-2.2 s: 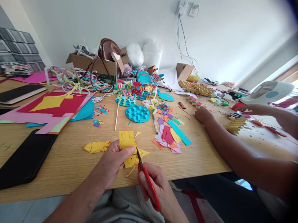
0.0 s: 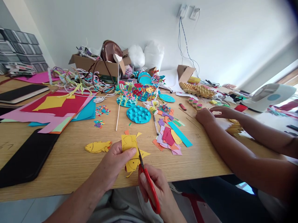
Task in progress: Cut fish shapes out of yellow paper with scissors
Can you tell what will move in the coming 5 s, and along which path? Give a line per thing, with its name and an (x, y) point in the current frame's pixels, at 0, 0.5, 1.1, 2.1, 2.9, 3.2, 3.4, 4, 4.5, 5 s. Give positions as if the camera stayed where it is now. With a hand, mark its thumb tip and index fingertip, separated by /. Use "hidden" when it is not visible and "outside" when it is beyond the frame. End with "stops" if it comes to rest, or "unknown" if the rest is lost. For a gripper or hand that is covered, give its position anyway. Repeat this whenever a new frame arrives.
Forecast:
yellow paper with fish outline: (130, 151) (129, 152) (129, 153) (132, 154) (133, 156) (134, 157) (134, 157) (133, 159) stops

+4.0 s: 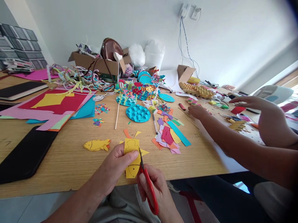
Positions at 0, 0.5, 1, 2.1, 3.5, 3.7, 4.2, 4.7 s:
red-handled scissors: (147, 180) (147, 181) (146, 180) (146, 181) (145, 185) (146, 185) (148, 186) (148, 189)
yellow paper with fish outline: (132, 157) (132, 158) (132, 158) (131, 159) (126, 157) (126, 156) (123, 158) (122, 160)
left hand: (140, 152)/(137, 157) (139, 153)/(137, 157) (137, 149)/(136, 154) (139, 151)/(137, 157) (137, 152)/(133, 158) (135, 152)/(133, 158) (134, 156)/(139, 159) (131, 160)/(133, 161)
right hand: (140, 170)/(142, 188) (139, 171)/(144, 189) (139, 170)/(143, 189) (138, 172)/(143, 191) (135, 175)/(145, 191) (135, 176)/(146, 194) (137, 179)/(148, 194) (135, 182)/(152, 193)

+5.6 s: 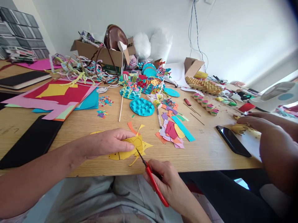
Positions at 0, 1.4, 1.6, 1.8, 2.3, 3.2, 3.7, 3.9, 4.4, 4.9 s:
red-handled scissors: (152, 178) (152, 174) (153, 174) (155, 174) (159, 184) (157, 179) stops
yellow paper with fish outline: (127, 149) (131, 145) (135, 149) (140, 152) (146, 157) (148, 152) (148, 154) (149, 155) (149, 155) (147, 156)
left hand: (137, 150)/(141, 151) (141, 139)/(140, 138) (143, 138)/(140, 140) (146, 141)/(144, 143) (150, 145)/(146, 147) (149, 139)/(145, 143) (148, 141)/(145, 146) stops
right hand: (140, 173)/(155, 182) (141, 163)/(148, 182) (143, 162)/(146, 182) (146, 162)/(145, 179) (148, 164)/(140, 180) (151, 157)/(135, 170) (147, 157)/(134, 169) (147, 158)/(135, 171) (147, 159)/(136, 175) (151, 161)/(137, 176)

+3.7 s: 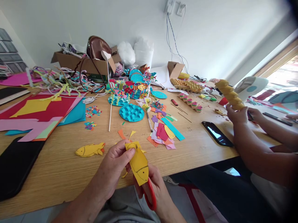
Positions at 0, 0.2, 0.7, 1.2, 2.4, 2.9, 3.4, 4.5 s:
red-handled scissors: (149, 190) (150, 191) (150, 192) (149, 191) (149, 186) (148, 185) (145, 182) (145, 184)
yellow paper with fish outline: (138, 163) (139, 163) (139, 164) (137, 165) (135, 169) (134, 170) (128, 171) (122, 176)
left hand: (137, 149)/(134, 155) (138, 150)/(134, 156) (138, 150)/(133, 157) (136, 150)/(133, 157) (136, 152)/(132, 160) (135, 152)/(131, 161) (133, 152)/(129, 160) (132, 158)/(127, 165)
right hand: (136, 166)/(126, 181) (137, 168)/(127, 183) (137, 169)/(129, 187) (140, 171)/(130, 188) (137, 169)/(141, 189) (137, 170)/(142, 190) (134, 171)/(140, 191) (134, 175)/(145, 193)

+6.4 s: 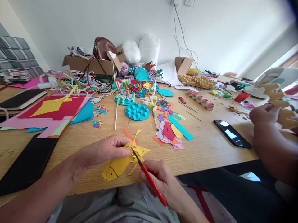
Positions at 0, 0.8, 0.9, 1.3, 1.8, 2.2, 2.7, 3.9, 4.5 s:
red-handled scissors: (149, 176) (151, 174) (150, 174) (149, 172) (151, 173) (151, 174) (155, 162) (143, 167) (145, 168)
yellow paper with fish outline: (117, 165) (118, 163) (118, 163) (119, 162) (119, 162) (117, 162) (129, 138) (119, 143) (120, 143)
left hand: (134, 154)/(128, 159) (132, 154)/(135, 159) (133, 154)/(136, 159) (135, 152)/(135, 156) (134, 153)/(135, 158) (132, 155)/(134, 160) (126, 133)/(130, 133) (135, 139)/(130, 150) (136, 140)/(130, 151)
right hand: (134, 171)/(152, 184) (138, 171)/(152, 184) (139, 170)/(152, 183) (139, 168)/(151, 181) (139, 170)/(153, 180) (141, 169)/(155, 180) (144, 153)/(152, 170) (136, 156)/(137, 172) (137, 156)/(143, 173)

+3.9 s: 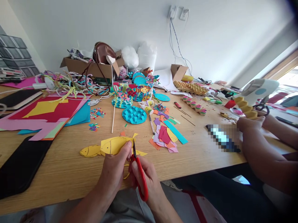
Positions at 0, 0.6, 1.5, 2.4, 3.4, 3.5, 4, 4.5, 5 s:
red-handled scissors: (139, 170) (140, 171) (141, 172) (142, 174) (143, 176) (143, 176) (144, 177) stops
yellow paper with fish outline: (116, 146) (117, 146) (118, 147) (117, 145) (119, 148) (119, 148) (118, 146) (118, 143) (120, 141)
left hand: (131, 143)/(126, 153) (133, 143)/(127, 154) (133, 144)/(128, 155) (131, 146)/(125, 158) (133, 147)/(128, 157) (133, 148)/(128, 157) (131, 148)/(125, 160) (128, 151)/(120, 160) (128, 152)/(121, 160)
right hand: (132, 159)/(133, 175) (133, 159)/(139, 177) (133, 160)/(139, 176) (134, 163)/(142, 181) (134, 163)/(140, 181) (134, 164)/(140, 181) (135, 166)/(141, 187) (132, 171)/(144, 190) (133, 175)/(144, 189)

